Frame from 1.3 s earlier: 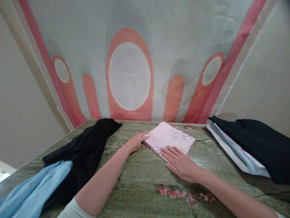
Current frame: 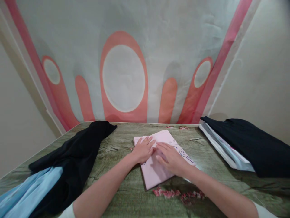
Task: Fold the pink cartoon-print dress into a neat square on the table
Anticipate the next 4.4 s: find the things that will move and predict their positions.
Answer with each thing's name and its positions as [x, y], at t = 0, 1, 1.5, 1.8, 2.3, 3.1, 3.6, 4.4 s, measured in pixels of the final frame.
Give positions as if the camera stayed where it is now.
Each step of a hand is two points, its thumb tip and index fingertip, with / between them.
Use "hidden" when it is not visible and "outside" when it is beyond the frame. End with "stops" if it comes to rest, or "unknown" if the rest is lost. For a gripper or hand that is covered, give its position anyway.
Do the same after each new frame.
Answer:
pink cartoon-print dress: [161, 154] [162, 147] [161, 146] [162, 146] [156, 137] stops
left hand: [155, 149]/[156, 141] [168, 159]/[165, 146] [174, 171]/[176, 157] [183, 187]/[186, 169] [166, 160]/[170, 151] [167, 162]/[170, 150] stops
right hand: [158, 158]/[155, 147] [167, 143]/[166, 136] [174, 136]/[173, 130] [177, 136]/[175, 131] [181, 147]/[179, 146] [176, 151]/[175, 148] [173, 154]/[174, 154] [172, 153]/[169, 145]

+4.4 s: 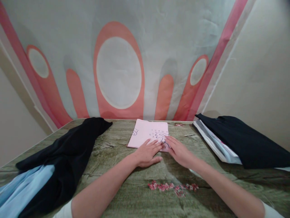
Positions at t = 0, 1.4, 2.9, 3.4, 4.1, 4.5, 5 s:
pink cartoon-print dress: [151, 134] [153, 134] [160, 145] [159, 149] [158, 148] [154, 140] [154, 140]
left hand: [163, 160]/[164, 147] [149, 143]/[143, 135] [145, 141]/[140, 134] [171, 167]/[169, 151] [169, 179]/[181, 164] [141, 148]/[148, 142] [166, 164]/[164, 148]
right hand: [167, 149]/[164, 142] [169, 154]/[169, 143] [156, 175]/[153, 156] [168, 148]/[164, 139] [177, 136]/[174, 135] [179, 140]/[181, 143] [169, 146]/[165, 139]

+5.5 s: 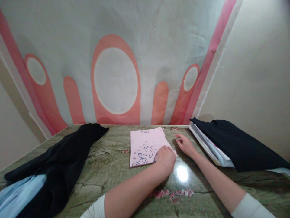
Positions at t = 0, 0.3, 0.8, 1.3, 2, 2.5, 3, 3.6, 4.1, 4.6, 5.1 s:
pink cartoon-print dress: [149, 146] [147, 146] [153, 134] [155, 144] [157, 157] [155, 156] stops
left hand: [171, 158]/[170, 151] [161, 147]/[163, 147] [147, 131]/[150, 130] [136, 117]/[139, 116] [137, 136]/[140, 135] [136, 140]/[133, 134] [134, 139]/[132, 134] [136, 142]/[133, 131] [139, 141]/[140, 135] [150, 151]/[146, 139] [147, 148]/[148, 140]
right hand: [177, 140]/[175, 136] [172, 145]/[170, 133] [165, 138]/[162, 137] [185, 130]/[180, 121] [170, 135]/[170, 137] [166, 136]/[167, 134] [167, 136]/[166, 137] [166, 136]/[166, 137] [167, 136]/[167, 136] [160, 143]/[160, 136] [166, 138]/[165, 132]

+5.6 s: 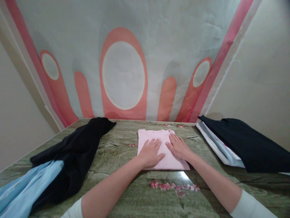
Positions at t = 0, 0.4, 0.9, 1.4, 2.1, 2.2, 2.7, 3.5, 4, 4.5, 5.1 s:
pink cartoon-print dress: [160, 148] [160, 147] [160, 147] [159, 147] [159, 148] [159, 148] [159, 148] [159, 147] [159, 145] [157, 141] [157, 140]
left hand: [165, 154]/[162, 142] [165, 153]/[162, 141] [158, 146]/[156, 138] [145, 135]/[145, 129] [137, 130]/[136, 133] [138, 130]/[136, 133] [139, 128]/[139, 133] [152, 136]/[153, 132] [155, 138]/[155, 133] [169, 149]/[168, 142] unknown
right hand: [167, 143]/[169, 136] [167, 140]/[168, 132] [167, 137]/[169, 129] unknown

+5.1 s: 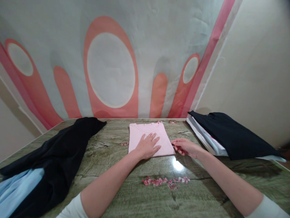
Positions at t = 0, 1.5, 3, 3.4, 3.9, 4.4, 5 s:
right hand: [173, 144]/[172, 145] [173, 151]/[179, 155] [168, 149]/[163, 140] [163, 151]/[161, 141] [137, 135]/[135, 130] stops

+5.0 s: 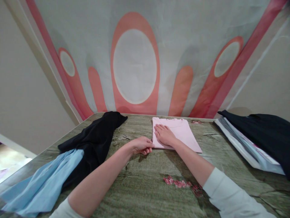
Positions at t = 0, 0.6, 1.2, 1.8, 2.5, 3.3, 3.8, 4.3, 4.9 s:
pink cartoon-print dress: [174, 134] [174, 133] [174, 133] [174, 133] [172, 133] [172, 133] [173, 139] stops
left hand: [158, 147]/[153, 149] [158, 147]/[153, 150] [157, 146]/[153, 148] [155, 135]/[154, 139] [154, 135]/[153, 139] [170, 140]/[166, 131] [169, 139]/[167, 132] [161, 130]/[157, 122] [167, 135]/[162, 126]
right hand: [156, 132]/[155, 127] [156, 132]/[155, 127] [156, 132]/[155, 127] [156, 131]/[154, 127] [180, 134]/[182, 129] [177, 134]/[181, 128] [180, 139]/[183, 131] [180, 140]/[182, 131] [179, 131]/[181, 124]

